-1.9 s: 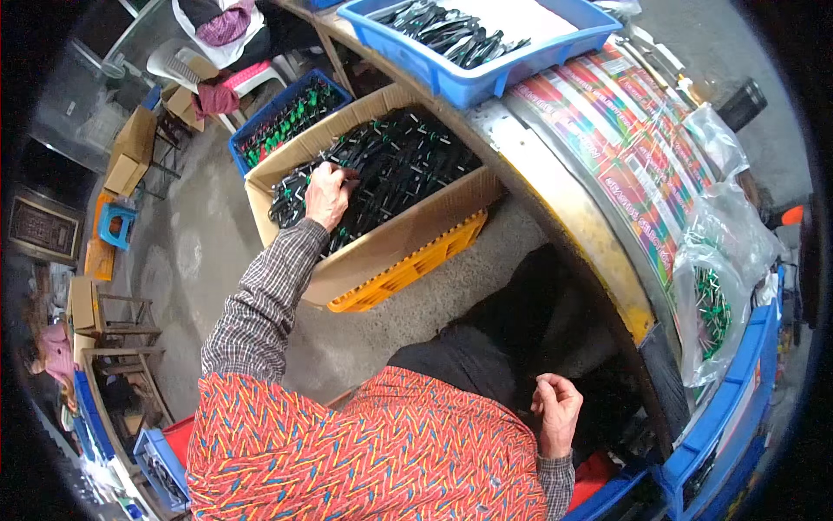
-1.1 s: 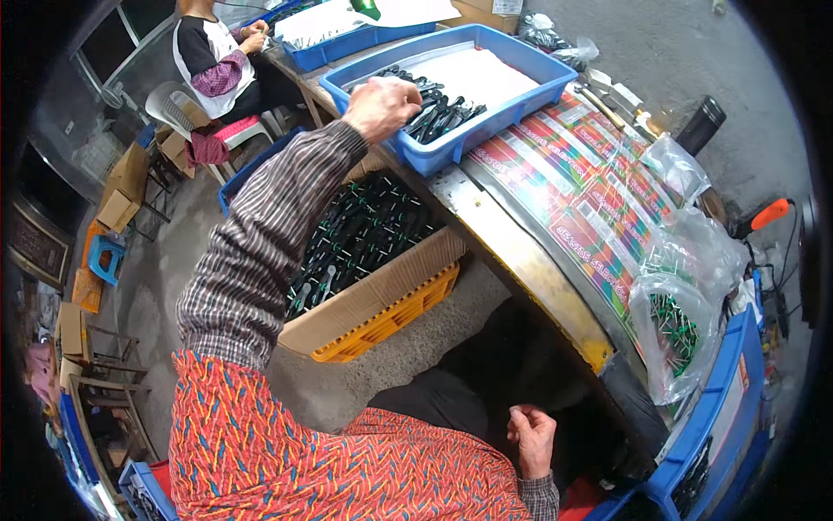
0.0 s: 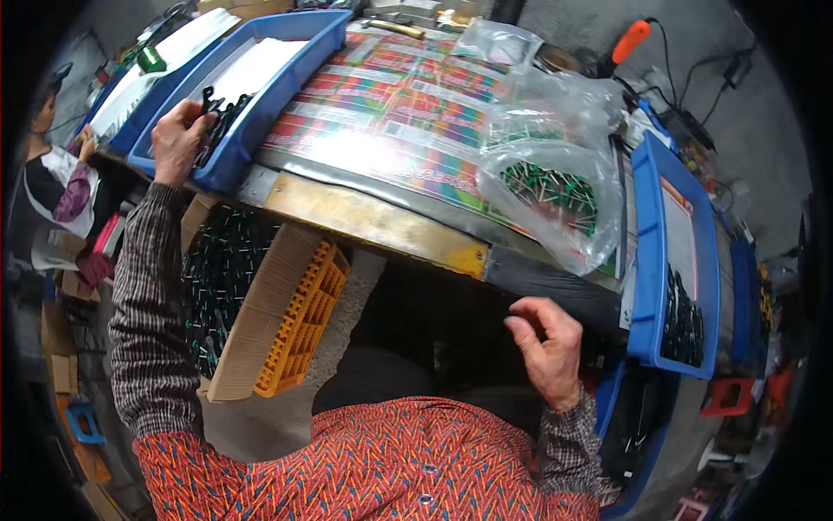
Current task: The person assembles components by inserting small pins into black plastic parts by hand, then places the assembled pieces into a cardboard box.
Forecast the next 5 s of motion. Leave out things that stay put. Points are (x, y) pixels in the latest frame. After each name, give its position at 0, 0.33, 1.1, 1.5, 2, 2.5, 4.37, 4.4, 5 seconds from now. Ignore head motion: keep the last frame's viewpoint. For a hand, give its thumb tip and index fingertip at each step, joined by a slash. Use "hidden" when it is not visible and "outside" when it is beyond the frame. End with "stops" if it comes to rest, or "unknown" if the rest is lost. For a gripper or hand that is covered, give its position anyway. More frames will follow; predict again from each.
black plastic part with round end: (206, 111) (214, 107) (346, 231) (377, 257) (434, 313) (432, 329) (425, 336) (424, 337) (400, 351)
metal pin with green disc: hidden hidden hidden (569, 203) (511, 305) (471, 344) (459, 349) (458, 349) (440, 370)
left hand: (213, 115)/(207, 114) (213, 114)/(215, 102) (344, 240)/(344, 229) (376, 267)/(377, 260) (434, 318)/(439, 313) (439, 340)/(437, 340) (434, 347)/(432, 351) (434, 347)/(432, 352) (400, 360)/(400, 353)
right hand: (512, 320)/(519, 310) (583, 235)/(587, 227) (561, 209)/(565, 196) (571, 207)/(577, 197) (509, 313)/(520, 302) (466, 353)/(480, 341) (464, 355)/(466, 348) (460, 357)/(463, 348) (433, 382)/(440, 369)

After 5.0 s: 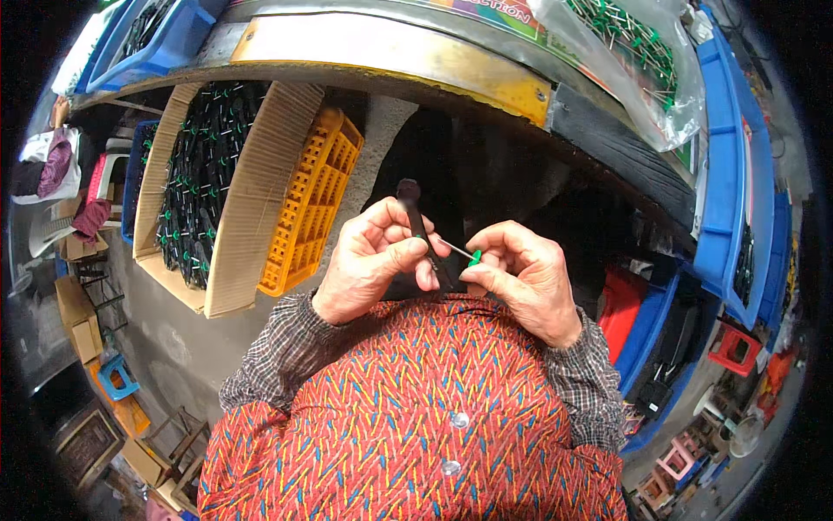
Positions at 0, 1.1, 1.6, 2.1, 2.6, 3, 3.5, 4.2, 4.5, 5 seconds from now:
black plastic part with round end: (420, 232) (397, 240) (405, 249) (390, 242) (391, 240) (393, 240) (399, 241) (419, 242) (422, 242) (415, 236)
metal pin with green disc: (475, 258) (439, 258) (439, 259) (436, 263) (434, 261) (434, 259) (438, 260) (445, 266) (450, 266) (450, 256)
left hand: (421, 244)/(421, 234) (394, 249)/(406, 235) (401, 250)/(412, 237) (385, 251)/(400, 236) (389, 251)/(401, 236) (396, 253)/(403, 238) (401, 250)/(406, 240) (417, 262)/(421, 254) (421, 265)/(421, 260) (419, 258)/(422, 254)
right hand: (466, 274)/(474, 257) (434, 273)/(443, 252) (435, 270)/(445, 257) (429, 276)/(437, 257) (426, 276)/(435, 254) (426, 273)/(436, 255) (431, 272)/(439, 257) (447, 262)/(451, 257) (447, 267)/(449, 252) (440, 268)/(459, 258)

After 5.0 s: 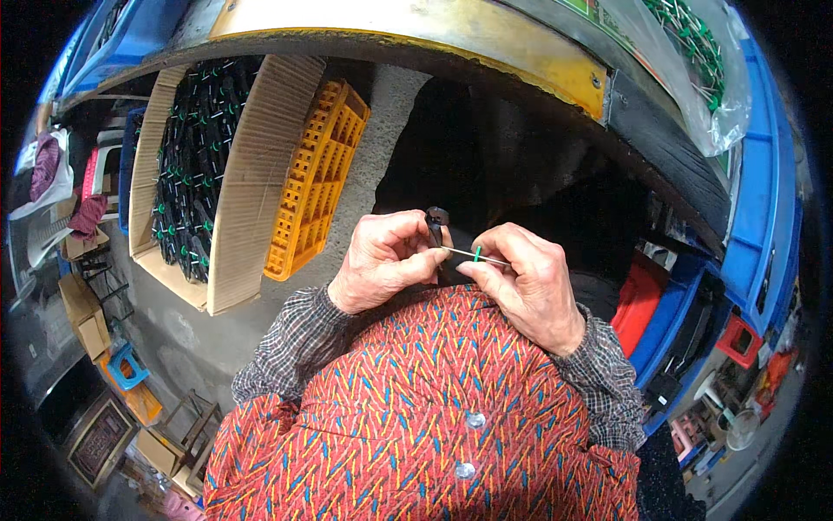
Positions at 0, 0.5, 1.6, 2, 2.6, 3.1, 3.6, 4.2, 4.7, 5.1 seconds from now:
black plastic part with round end: (436, 229) (439, 227) (448, 224) (478, 237) (497, 255) (498, 248) stops
metal pin with green disc: (476, 255) (477, 252) (483, 246) (507, 251) (516, 250) stops
left hand: (441, 254)/(444, 249) (444, 252)/(446, 246) (453, 249)/(449, 245) (475, 259)/(472, 237) (500, 264)/(492, 248) (497, 257)/(490, 241) stops
right hand: (466, 269)/(487, 258) (470, 270)/(487, 245) (476, 257)/(485, 228) (497, 265)/(501, 252) (507, 264)/(508, 244) (514, 257)/(503, 248) (514, 253)/(503, 251) (523, 248)/(501, 254) (512, 256)/(502, 246) (521, 248)/(506, 244)

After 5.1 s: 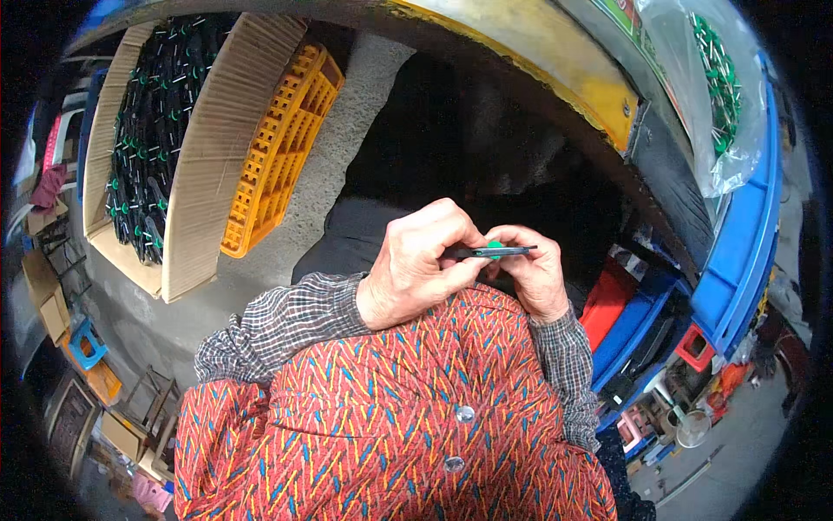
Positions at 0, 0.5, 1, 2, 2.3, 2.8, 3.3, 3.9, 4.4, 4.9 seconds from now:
black plastic part with round end: (482, 253) (484, 234) (485, 240) (503, 263) (502, 261) (498, 261) (496, 262) (519, 281) (527, 285) (539, 275)
metal pin with green disc: (495, 247) (497, 243) (504, 262) (518, 282) (519, 281) (515, 283) (515, 279) (541, 301) (553, 301) (561, 289)
black plastic part with round end: hidden hidden hidden hidden hidden hidden (757, 285) (680, 327) (633, 312) (608, 297)
left hand: (478, 261)/(475, 244) (474, 250)/(470, 237) (495, 268)/(494, 251) (509, 286)/(511, 275) (510, 285)/(511, 273) (506, 286)/(506, 275) (506, 286)/(511, 272) (533, 304)/(542, 290) (549, 313)/(551, 293) (563, 299)/(562, 281)
right hand: (503, 254)/(485, 245) (511, 244)/(504, 245) (525, 271)/(516, 270) (718, 270)/(720, 286) (720, 279)/(722, 283) (723, 270)/(725, 276) (746, 302)/(746, 302) (667, 334)/(675, 320) (614, 320)/(620, 298) (592, 308)/(593, 287)

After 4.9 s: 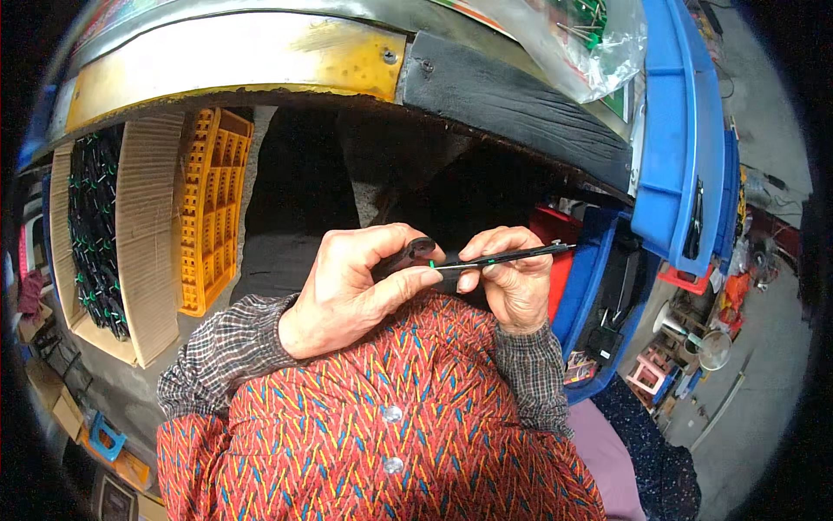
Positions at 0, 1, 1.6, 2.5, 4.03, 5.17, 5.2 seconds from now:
black plastic part with round end: (401, 258) (409, 252) (411, 251) hidden hidden (363, 225) (362, 224)
metal pin with green disc: (432, 264) (437, 259) (436, 258) (445, 275) hidden (406, 236) (406, 235)
black plastic part with round end: (508, 257) (498, 260) (490, 257) (456, 251) (456, 259) (433, 220) (431, 219)
left hand: (435, 275)/(435, 256) (437, 270)/(435, 254) (436, 269)/(434, 250) (408, 293)/(436, 284) (404, 286)/(422, 274) (392, 241)/(402, 222) (392, 240)/(402, 222)
right hand: (490, 273)/(486, 251) (474, 269)/(478, 254) (468, 265)/(472, 248) (457, 275)/(454, 271) (462, 238)/(440, 258) (430, 234)/(422, 226) (430, 234)/(422, 225)

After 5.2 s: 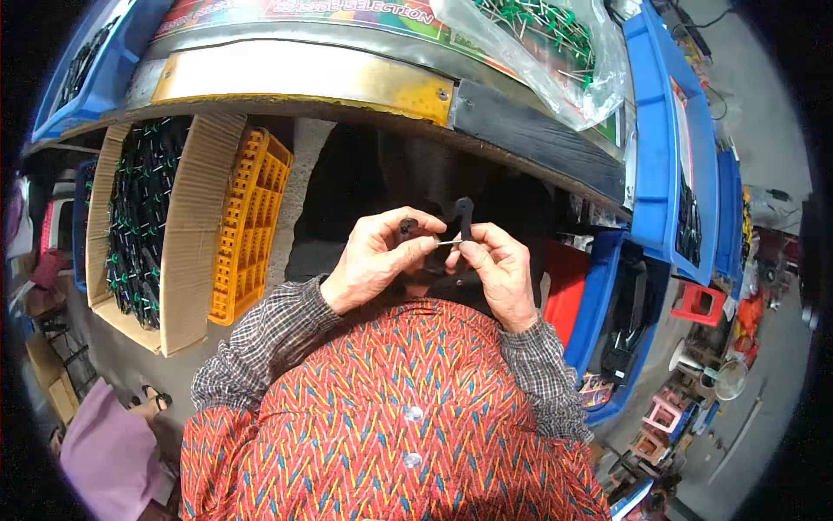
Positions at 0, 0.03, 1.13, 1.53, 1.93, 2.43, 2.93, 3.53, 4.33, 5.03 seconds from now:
black plastic part with round end: (407, 232) (406, 231) (381, 222) (401, 202) (355, 202) (323, 221) (323, 222) (310, 218) (342, 205) (336, 206)
metal pin with green disc: (442, 244) (442, 243) (417, 231) (429, 216) (383, 202) (354, 212) (351, 214) (333, 215) hidden hidden
black plastic part with round end: (465, 232) (463, 231) (443, 214) (443, 205) (397, 189) (371, 187) (368, 188) (340, 193) (381, 171) (373, 173)
left hand: (432, 245)/(439, 232) (431, 244)/(439, 231) (411, 229)/(423, 183) (413, 214)/(429, 172) (370, 204)/(381, 149) (333, 223)/(355, 157) (332, 227)/(347, 149) (313, 209)/(324, 139) (347, 206)/(330, 119) (338, 208)/(330, 117)
right hand: (462, 243)/(455, 238) (462, 242)/(455, 237) (447, 227)/(438, 217) (447, 208)/(441, 195) (402, 192)/(395, 176) (380, 191)/(371, 174) (373, 191)/(367, 170) (326, 222)/(332, 165) (357, 221)/(364, 133) (352, 202)/(349, 139)

